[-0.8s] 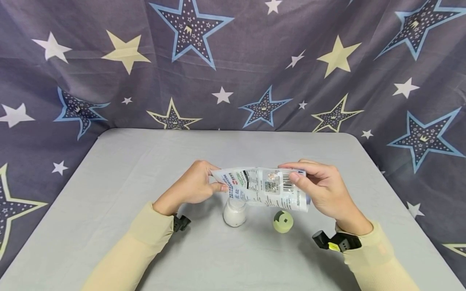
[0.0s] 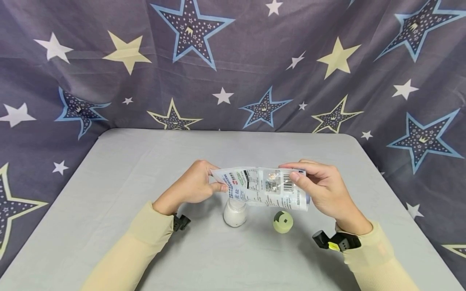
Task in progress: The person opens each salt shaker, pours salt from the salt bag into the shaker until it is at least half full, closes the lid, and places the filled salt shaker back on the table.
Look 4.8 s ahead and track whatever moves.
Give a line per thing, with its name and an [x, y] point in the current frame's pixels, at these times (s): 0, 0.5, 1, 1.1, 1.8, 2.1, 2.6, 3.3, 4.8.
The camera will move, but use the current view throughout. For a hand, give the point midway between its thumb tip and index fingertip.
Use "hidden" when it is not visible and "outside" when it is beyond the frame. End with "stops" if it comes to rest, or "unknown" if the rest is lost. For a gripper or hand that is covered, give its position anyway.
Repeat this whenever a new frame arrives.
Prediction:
left hand: [225, 187] [224, 187] [224, 187] [224, 186] [224, 186] [224, 185] [224, 184] [225, 180] [248, 167]
right hand: [279, 172] [281, 172] [284, 172] [284, 173] [288, 175] [288, 176] [289, 179] [286, 191] [275, 198]

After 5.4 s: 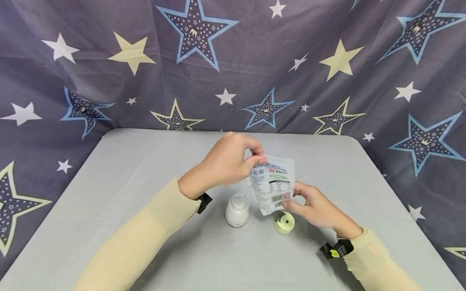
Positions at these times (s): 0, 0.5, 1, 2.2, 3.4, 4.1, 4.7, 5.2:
white printed salt bag: [272, 184] [273, 179] [274, 174] [272, 168] stops
left hand: [257, 161] [261, 157] [264, 154] [269, 146] [263, 150] [248, 146] [236, 152] [228, 159]
right hand: [273, 195] [271, 192] [271, 190] [267, 183] [268, 185] [268, 183] [271, 185] [273, 184]

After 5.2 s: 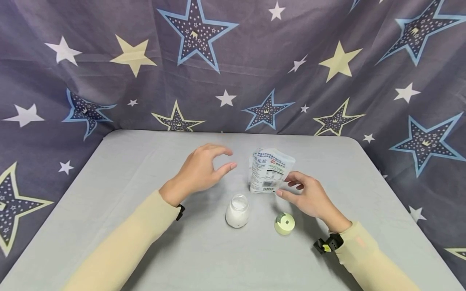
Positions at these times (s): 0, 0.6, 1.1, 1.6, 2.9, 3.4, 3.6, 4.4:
light green shaker lid: [285, 224] [285, 224] [285, 224] [285, 224] [284, 223] [283, 223] [282, 221] [278, 213]
left hand: [229, 159] [222, 169] [221, 178] [220, 186] [219, 194] [220, 200] [221, 204] [227, 209]
right hand: [273, 185] [276, 186] [275, 196] [276, 210] [274, 224] [273, 222] [272, 220] [268, 212]

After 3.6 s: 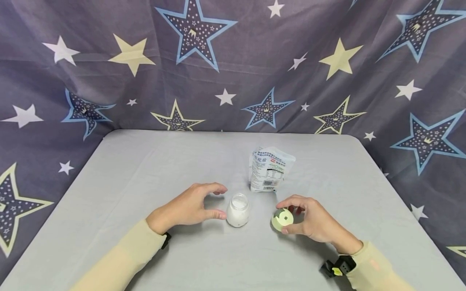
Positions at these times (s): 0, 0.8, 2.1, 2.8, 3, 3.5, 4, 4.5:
light green shaker lid: [282, 220] [278, 213] [272, 208] [267, 204] [266, 203] [261, 199] [256, 197] [253, 196]
left hand: [222, 203] [227, 208] [233, 212] stops
right hand: [272, 219] [268, 211] [265, 205] [260, 200] [259, 199] [252, 197] [247, 194] [243, 194]

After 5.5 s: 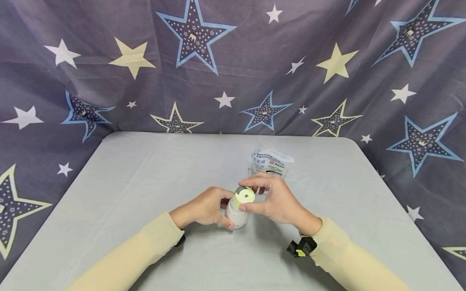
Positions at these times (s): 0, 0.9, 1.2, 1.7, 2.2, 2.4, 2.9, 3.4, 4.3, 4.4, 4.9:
light green shaker lid: [243, 198] [239, 200] [239, 200] [244, 200] [249, 202] [249, 202] [252, 203] stops
right hand: [234, 197] [229, 200] [229, 200] [234, 201] [239, 202] [240, 203] [242, 203] [243, 203] [245, 204] stops

